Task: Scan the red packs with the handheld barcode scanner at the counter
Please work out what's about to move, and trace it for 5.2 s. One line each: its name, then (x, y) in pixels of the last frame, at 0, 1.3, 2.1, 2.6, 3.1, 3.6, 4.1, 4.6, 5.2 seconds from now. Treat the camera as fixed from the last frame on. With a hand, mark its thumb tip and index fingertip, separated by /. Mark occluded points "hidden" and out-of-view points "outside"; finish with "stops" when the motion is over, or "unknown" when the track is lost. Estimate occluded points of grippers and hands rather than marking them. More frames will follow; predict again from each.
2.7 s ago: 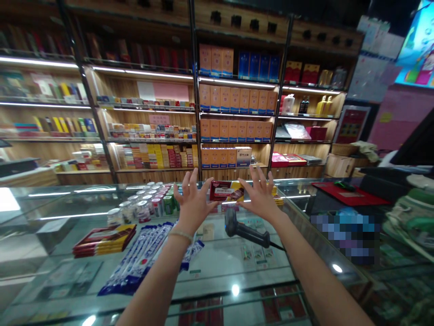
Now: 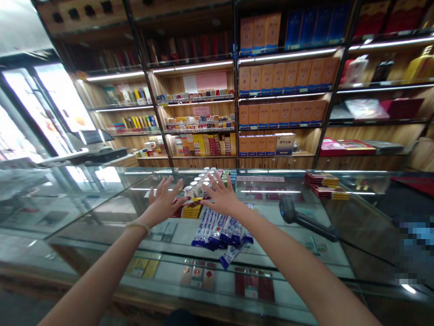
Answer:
red and gold pack: (330, 190) (330, 190) (330, 190) (333, 183) (333, 180) (332, 170) (311, 150) (290, 158) (291, 168)
left hand: (185, 197)/(181, 181) (304, 174)/(294, 161) (328, 182)/(313, 168) (328, 187)/(311, 181) (330, 186)/(313, 181) (323, 178)/(306, 159) (300, 170)/(281, 148) (279, 172)/(266, 155) (273, 177)/(267, 165)
right hand: (200, 201)/(202, 185) (318, 177)/(317, 166) (340, 179)/(345, 172) (337, 182)/(343, 181) (341, 180)/(340, 182) (343, 168)/(340, 162) (319, 165)/(323, 149) (302, 168)/(299, 159) (303, 173)/(299, 174)

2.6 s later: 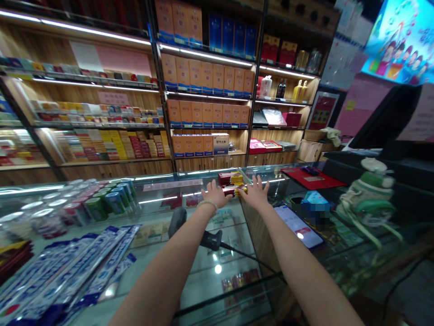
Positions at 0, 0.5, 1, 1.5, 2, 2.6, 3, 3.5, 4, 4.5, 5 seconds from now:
red and gold pack: (234, 190) (233, 187) (224, 180) (191, 162) (172, 173) (173, 185) (178, 189) (176, 192) (165, 199) (159, 207) (163, 210)
left hand: (232, 194)/(221, 189) (232, 194)/(222, 189) (221, 188)/(208, 169) (189, 184)/(169, 158) (165, 189)/(149, 169) (156, 198)/(151, 181) (160, 201)/(155, 184) (165, 207)/(159, 183) (169, 206)/(158, 188) (173, 209)/(163, 188) (179, 221)/(152, 183)
right hand: (239, 188)/(246, 185) (242, 186)/(244, 186) (238, 175)/(238, 169) (208, 176)/(214, 158) (191, 182)/(194, 171) (192, 188)/(194, 188) (192, 187)/(191, 190) (190, 191)/(190, 196) (168, 205)/(175, 206) (184, 194)/(185, 190) (178, 203)/(183, 202)

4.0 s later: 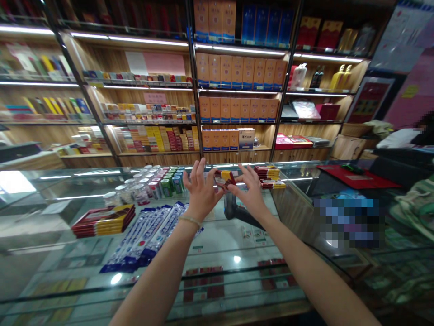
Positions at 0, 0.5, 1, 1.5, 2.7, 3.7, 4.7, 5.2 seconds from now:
black handheld barcode scanner: (241, 213) (241, 213) (241, 213) (241, 213) (241, 213) (244, 202) (240, 203) (238, 211)
left hand: (224, 186)/(215, 171) (228, 188)/(220, 171) (235, 198)/(215, 165) (229, 189)/(211, 162) (218, 187)/(214, 168) (214, 187)/(209, 169) stops
right hand: (228, 183)/(230, 186) (238, 177)/(235, 174) (234, 183)/(234, 184) (240, 177)/(242, 181) (234, 215)/(242, 191) (243, 212)/(242, 201) (240, 212)/(243, 203) (237, 220)/(240, 210)

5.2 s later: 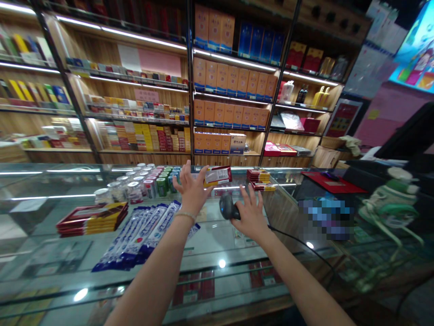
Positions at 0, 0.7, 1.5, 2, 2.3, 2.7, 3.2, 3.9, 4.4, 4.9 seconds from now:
red and gold pack: (218, 177) (218, 175) (222, 179) (222, 181) (221, 181) (230, 184) (231, 191) (233, 180) (234, 178) (219, 179)
black handheld barcode scanner: (234, 210) (238, 219) stops
left hand: (212, 187)/(207, 169) (212, 187)/(207, 169) (212, 188)/(210, 168) (218, 190)/(219, 171) (217, 189)/(217, 172) (226, 191)/(225, 173) (230, 193)/(231, 176) (221, 189)/(220, 168) (223, 188)/(222, 168) (201, 189)/(199, 167)
right hand: (232, 219)/(235, 209) (232, 189)/(236, 168) (233, 188)/(234, 171) (229, 191)/(230, 173) (228, 192)/(229, 172) (233, 188)/(233, 169) (232, 189)/(232, 173) (234, 187)/(240, 174) (235, 185)/(241, 174) (222, 191)/(230, 173)

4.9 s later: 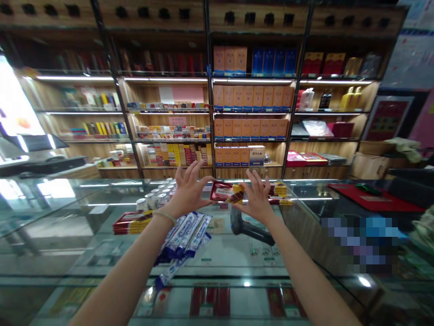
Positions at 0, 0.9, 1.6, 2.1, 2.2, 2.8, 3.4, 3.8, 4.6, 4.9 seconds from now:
red and gold pack: (227, 192) (144, 212) (138, 222) (139, 214) stops
left hand: (214, 200)/(212, 181) (124, 223)/(124, 206) (120, 232)/(123, 218) (121, 229)/(118, 208) (121, 228)/(119, 206) (134, 214)/(139, 198) (182, 197)/(183, 182) (225, 192)/(224, 179) (269, 188)/(263, 178) (272, 193)/(264, 184)
right hand: (233, 203)/(240, 186) (145, 222)/(160, 206) (134, 230)/(151, 215) (135, 228)/(147, 207) (136, 228)/(146, 206) (156, 218)/(160, 200) (207, 204)/(207, 189) (252, 194)/(253, 181) (285, 185)/(287, 176) (283, 193)/(286, 183)

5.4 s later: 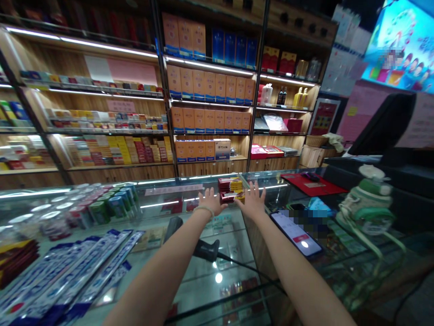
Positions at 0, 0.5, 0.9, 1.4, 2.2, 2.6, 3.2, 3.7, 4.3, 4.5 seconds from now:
red and gold pack: (232, 197) (232, 198) (228, 191) (209, 176) (172, 187) (171, 191) (173, 196) (168, 200) (155, 207) (162, 208)
left hand: (227, 204)/(219, 194) (229, 202)/(221, 196) (223, 197)/(215, 191) (201, 186)/(194, 175) (164, 198)/(159, 184) (162, 202)/(158, 188) (169, 208)/(159, 183) (171, 212)/(166, 190) (167, 206)/(161, 189) (172, 209)/(167, 191)
right hand: (236, 198)/(246, 189) (236, 198)/(244, 195) (235, 193)/(240, 189) (221, 179)/(226, 172) (193, 192)/(198, 184) (193, 194)/(196, 192) (197, 192)/(195, 196) (188, 196)/(188, 202) (167, 211)/(165, 205) (185, 195)/(183, 194)

